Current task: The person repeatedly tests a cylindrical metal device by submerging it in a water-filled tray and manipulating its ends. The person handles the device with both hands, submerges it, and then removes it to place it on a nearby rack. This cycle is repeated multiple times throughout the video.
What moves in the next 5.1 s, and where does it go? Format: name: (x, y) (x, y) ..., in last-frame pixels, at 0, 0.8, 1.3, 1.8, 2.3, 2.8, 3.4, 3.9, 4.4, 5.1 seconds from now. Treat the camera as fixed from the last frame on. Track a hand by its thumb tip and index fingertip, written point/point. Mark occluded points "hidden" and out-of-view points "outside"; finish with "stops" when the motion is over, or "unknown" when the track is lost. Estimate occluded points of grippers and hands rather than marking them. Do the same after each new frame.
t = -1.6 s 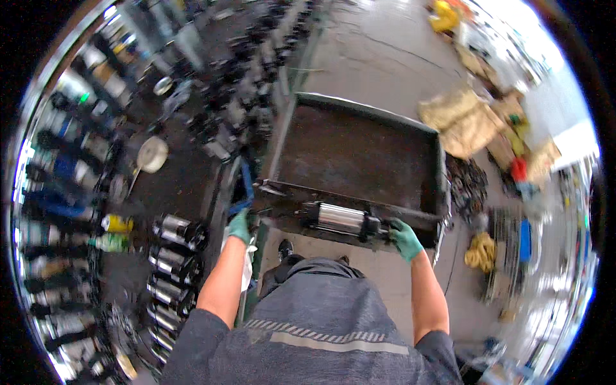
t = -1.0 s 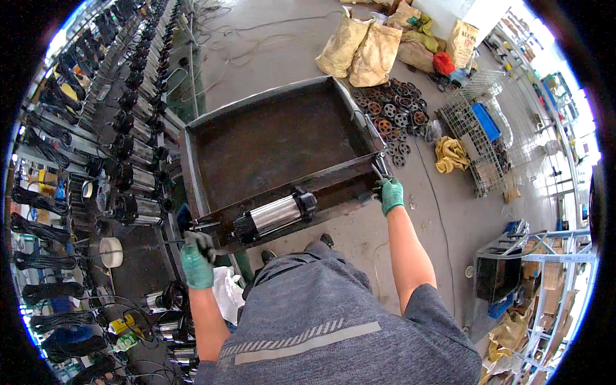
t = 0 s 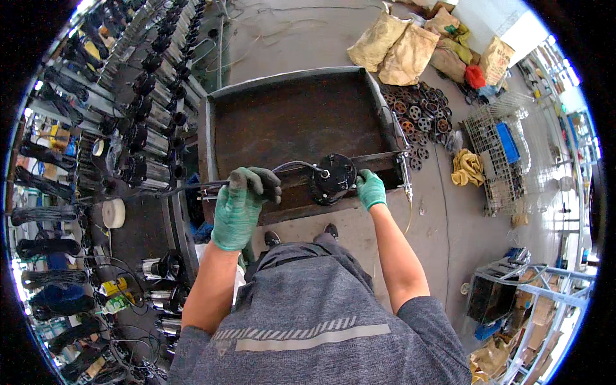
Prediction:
steel cylindrical pump with black ends and cable: (332, 179) (271, 197) (326, 184) (309, 186) (168, 227) (156, 231) (152, 235) stops
steel cylindrical pump with black ends and cable: (147, 172) (147, 172) (147, 172) (147, 172) (147, 172) (147, 172) (147, 167) (213, 194) (294, 202) (282, 194)
left hand: (234, 175)/(259, 191) (181, 200)/(196, 213) (220, 169)/(237, 192) (184, 184)/(204, 196) (106, 240)/(119, 237) (128, 236)/(132, 236) (120, 155)/(136, 154) (126, 198)/(150, 208) (230, 200)/(242, 207) (257, 207)/(240, 201)
right hand: (358, 177)/(361, 172) (304, 184)/(312, 173) (359, 186)/(358, 176) (360, 178)/(354, 169) (200, 205)/(202, 200) (163, 217)/(165, 213) (310, 210)/(310, 212) (262, 203)/(262, 188) (327, 193)/(323, 184) (362, 183)/(367, 180)

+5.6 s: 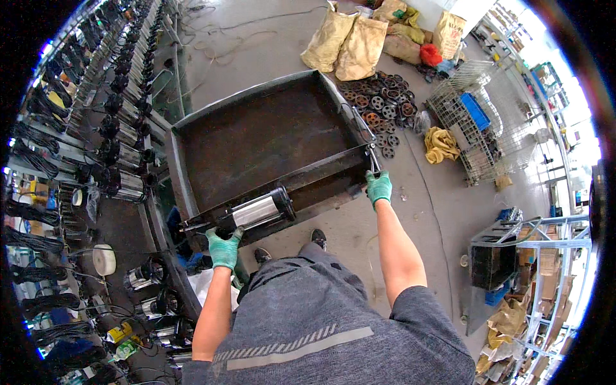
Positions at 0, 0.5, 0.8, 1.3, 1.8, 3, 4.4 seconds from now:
metal T-handle pipe fitting with air valve: (372, 164) (308, 198) (303, 197) (301, 198) (301, 200) (306, 201) (300, 198)
right hand: (370, 173)/(375, 176) (317, 200)/(316, 194) (305, 198)/(304, 194) (307, 179)/(301, 191) (305, 188)/(305, 193) (311, 196)/(310, 195) (308, 186)/(305, 193)

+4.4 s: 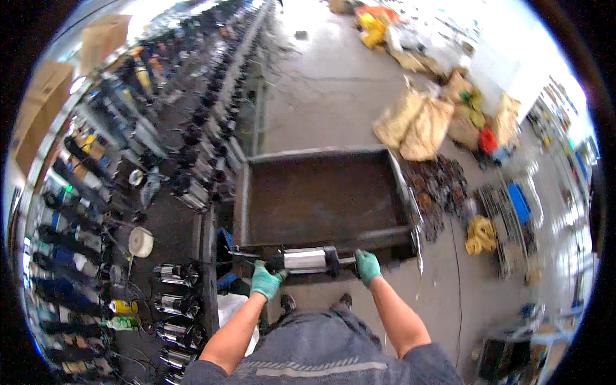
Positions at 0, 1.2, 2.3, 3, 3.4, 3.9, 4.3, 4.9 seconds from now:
metal T-handle pipe fitting: (244, 254) (244, 254) (244, 254) (244, 254) (244, 254) (244, 254) (250, 254) (256, 264)
metal air gun with yellow hose: (417, 244) (408, 232) (369, 271) (417, 259) (418, 240) (412, 244) stops
left hand: (286, 272)/(271, 261) (282, 272)/(265, 263) (287, 274)/(265, 263) (283, 273)/(264, 262) (286, 274)/(267, 261) (267, 261)/(258, 259) (245, 246)/(246, 250) (248, 261)/(248, 262)
right hand: (356, 251)/(351, 257) (401, 231)/(406, 227) (367, 254)/(362, 258) (411, 252)/(412, 250) (415, 232)/(418, 235) (353, 232)/(355, 228) (325, 241)/(330, 242) (326, 241)/(331, 241)

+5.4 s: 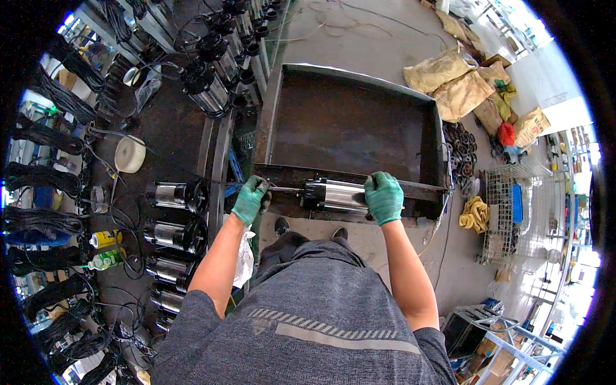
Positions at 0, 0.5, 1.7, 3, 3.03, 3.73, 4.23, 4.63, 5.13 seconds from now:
left hand: (268, 182)/(266, 185) (272, 182)/(279, 180) (272, 178)/(278, 184) (272, 192)/(273, 192) (272, 192)/(273, 192) (272, 194)/(273, 192) (270, 175)/(271, 190) (274, 194)/(273, 189) (272, 192)/(267, 186)

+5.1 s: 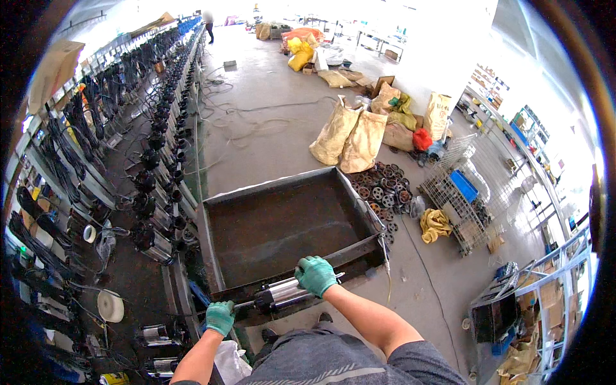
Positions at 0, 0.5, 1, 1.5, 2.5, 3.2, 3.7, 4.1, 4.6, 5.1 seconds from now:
metal air gun with yellow hose: (383, 250) (383, 250) (383, 250) (383, 250) (385, 251) (277, 304) (220, 319) stops
left hand: (236, 311)/(230, 307) (235, 310)/(231, 302) (230, 311)/(229, 302) (234, 310)/(236, 299) (218, 330)/(204, 313) (259, 290)/(259, 282) (208, 306)/(216, 313) (217, 301)/(224, 308) (221, 302)/(227, 310) (222, 302)/(228, 309)
right hand: (298, 269)/(303, 268) (297, 269)/(302, 269) (297, 269)/(302, 269) (296, 270)/(301, 269) (380, 257)/(387, 257) (284, 326)/(275, 312) (300, 273)/(301, 269) stops

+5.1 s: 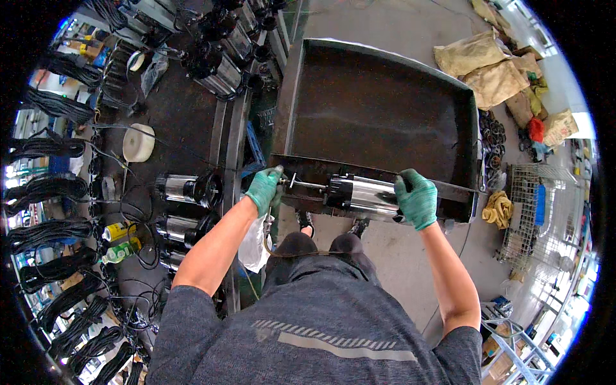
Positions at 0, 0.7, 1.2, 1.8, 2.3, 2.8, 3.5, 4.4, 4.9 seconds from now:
steel cylindrical pump with black ends and cable: (371, 195) (407, 213) (407, 213) (379, 198) (427, 162) (397, 135) (378, 127) stops
metal T-handle pipe fitting: (305, 184) (305, 184) (305, 184) (305, 184) (361, 135) (353, 125) (336, 120) stops
metal air gun with yellow hose: (274, 187) (412, 213) (467, 211) (474, 206) stops
left hand: (281, 166)/(284, 177) (405, 161)/(408, 157) (338, 190)/(340, 184) (257, 176)/(254, 162) (257, 176)/(259, 165) (313, 141)/(311, 136) (308, 138)/(301, 139) (303, 135)/(295, 137) (303, 135)/(295, 138)
right hand: (398, 178)/(401, 178) (398, 225)/(404, 208) (463, 222)/(464, 222) (403, 204)/(407, 187) (460, 166)/(460, 161) (421, 134)/(422, 126) (419, 146)/(421, 134) (450, 162)/(452, 169) (450, 163)/(451, 169)

